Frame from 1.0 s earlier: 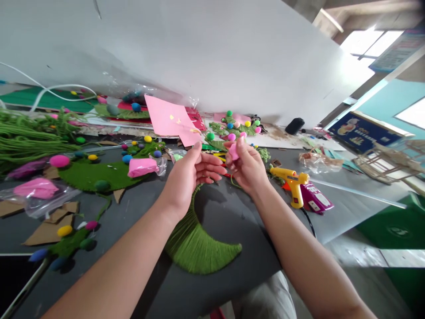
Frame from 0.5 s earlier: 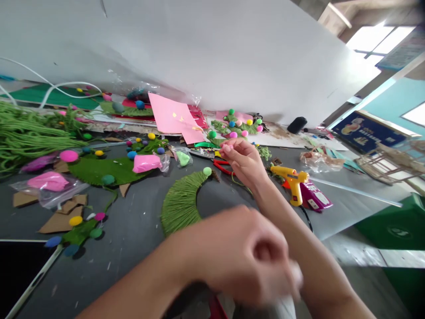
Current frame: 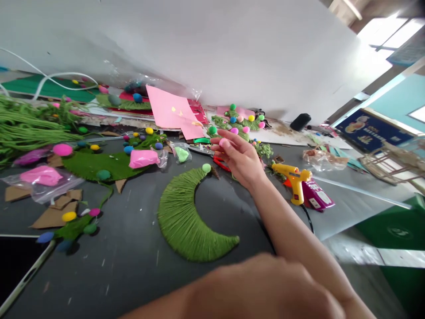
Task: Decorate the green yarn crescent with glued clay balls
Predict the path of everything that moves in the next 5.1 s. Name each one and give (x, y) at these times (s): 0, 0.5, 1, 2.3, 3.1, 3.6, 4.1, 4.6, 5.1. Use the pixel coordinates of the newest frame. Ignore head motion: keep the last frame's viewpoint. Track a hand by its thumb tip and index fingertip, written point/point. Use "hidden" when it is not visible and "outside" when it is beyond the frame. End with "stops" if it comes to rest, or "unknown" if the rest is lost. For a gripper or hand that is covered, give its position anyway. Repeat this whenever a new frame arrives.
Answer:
green yarn crescent: (181, 223) (181, 223) (181, 223) (182, 230) (177, 233) (175, 245) (177, 245) stops
pink clay ball: (224, 144) (222, 151) (216, 151) (229, 167) (228, 166) (227, 172) (226, 175) (224, 175) (228, 171)
left hand: outside (199, 160)/(194, 171) (191, 148)/(188, 159) (206, 184)/(201, 173) (208, 177)/(203, 166) (209, 182)/(205, 174) (206, 177)/(203, 177) stops
right hand: (224, 140)/(218, 136) (223, 137)/(213, 154) (211, 149)/(212, 145) (216, 174)/(217, 177) (216, 172)/(212, 172) (215, 180)/(213, 180) (214, 182)/(214, 187) (214, 183)/(215, 187) (217, 178)/(216, 182)

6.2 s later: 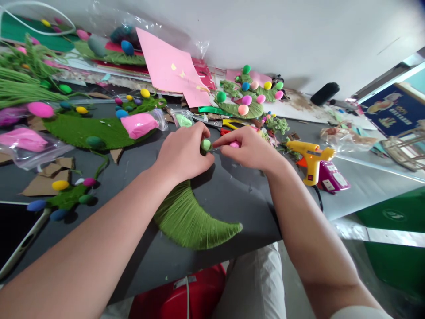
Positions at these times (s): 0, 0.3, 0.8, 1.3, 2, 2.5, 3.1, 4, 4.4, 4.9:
pink clay ball: (234, 145) (232, 147) (235, 123) (229, 117) (226, 117) (232, 117) (226, 116) (231, 119) (233, 118) (229, 120)
left hand: (210, 154)/(208, 139) (209, 153)/(208, 140) (217, 152)/(214, 136) (207, 129)/(207, 123) (206, 135)/(209, 135) (207, 137)/(209, 138) stops
right hand: (224, 151)/(212, 150) (222, 151)/(210, 152) (229, 108)/(227, 130) (227, 114)/(226, 110) (224, 116)/(224, 112) (234, 101)/(219, 117) (221, 116)/(222, 110) (231, 101)/(218, 123) (238, 97)/(220, 123) (226, 110)/(224, 120)

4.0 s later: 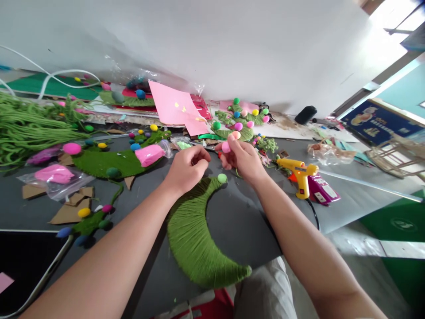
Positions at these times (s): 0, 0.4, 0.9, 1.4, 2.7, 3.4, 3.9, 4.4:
right hand: (225, 134)/(216, 150) (230, 132)/(217, 150) (222, 142)/(221, 147) (219, 145)/(214, 141) (231, 131)/(219, 152) (226, 135)/(217, 145) (228, 134)/(224, 153) (223, 140)/(219, 147)

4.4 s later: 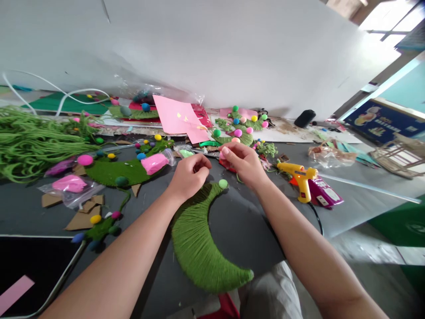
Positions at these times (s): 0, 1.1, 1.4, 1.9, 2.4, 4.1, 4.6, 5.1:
pink clay ball: (224, 153) (225, 150) (222, 153) (233, 154) (230, 155) hidden (220, 230) (193, 205)
left hand: (207, 170)/(209, 170) (206, 169)/(209, 170) (206, 170)/(209, 170) (210, 171)/(211, 177) (199, 168)/(199, 178) (177, 198)/(202, 176) (209, 209)/(216, 214) (210, 200)/(204, 189)
right hand: (222, 148)/(219, 154) (226, 143)/(221, 147) (216, 153)/(218, 150) (230, 149)/(235, 164) (222, 153)/(225, 152) (176, 267)/(160, 203) (217, 212)/(205, 177) (309, 194)/(327, 209)

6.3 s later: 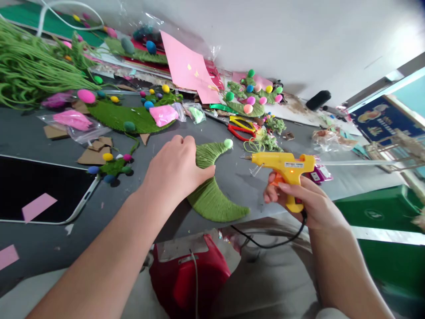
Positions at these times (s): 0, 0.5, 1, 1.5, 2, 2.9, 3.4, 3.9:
green yarn crescent: (207, 193) (218, 185) (225, 179) (226, 172) (230, 174) stops
pink clay ball: hidden hidden (185, 166) (197, 180) (193, 164) (201, 167) (206, 166) (212, 164)
yellow hot glue gun: (288, 169) (290, 167) (276, 158) (267, 161) (257, 177) (253, 177) (272, 175) (272, 166)
left hand: (218, 167)/(196, 160) (218, 168)/(195, 171) (194, 170)/(193, 170) (205, 179)/(211, 173) (196, 170)/(199, 166) (199, 169)/(210, 165) (195, 172)/(207, 172) (214, 169)/(216, 168)
right hand: (278, 183)/(270, 181) (274, 178)/(270, 174) (259, 171)/(255, 168) (251, 169)/(255, 178) (236, 182)/(239, 191) (233, 184)/(236, 194) (248, 181)/(264, 202) (256, 164)/(259, 183)

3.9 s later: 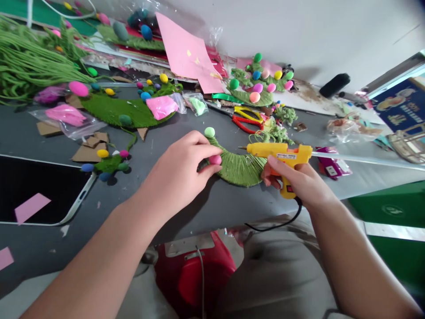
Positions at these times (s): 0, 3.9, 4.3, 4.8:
yellow hot glue gun: (284, 159) (341, 142) stops
clear bag of bright pink clay: (66, 116) (82, 98) (214, 154) (219, 164)
left hand: (218, 164)/(220, 164) (91, 101)/(52, 70) (226, 161)/(207, 138) (228, 167)/(218, 157)
right hand: (265, 157)/(269, 179) (310, 152)/(311, 166) (236, 158)/(235, 151) (249, 161)/(253, 155)

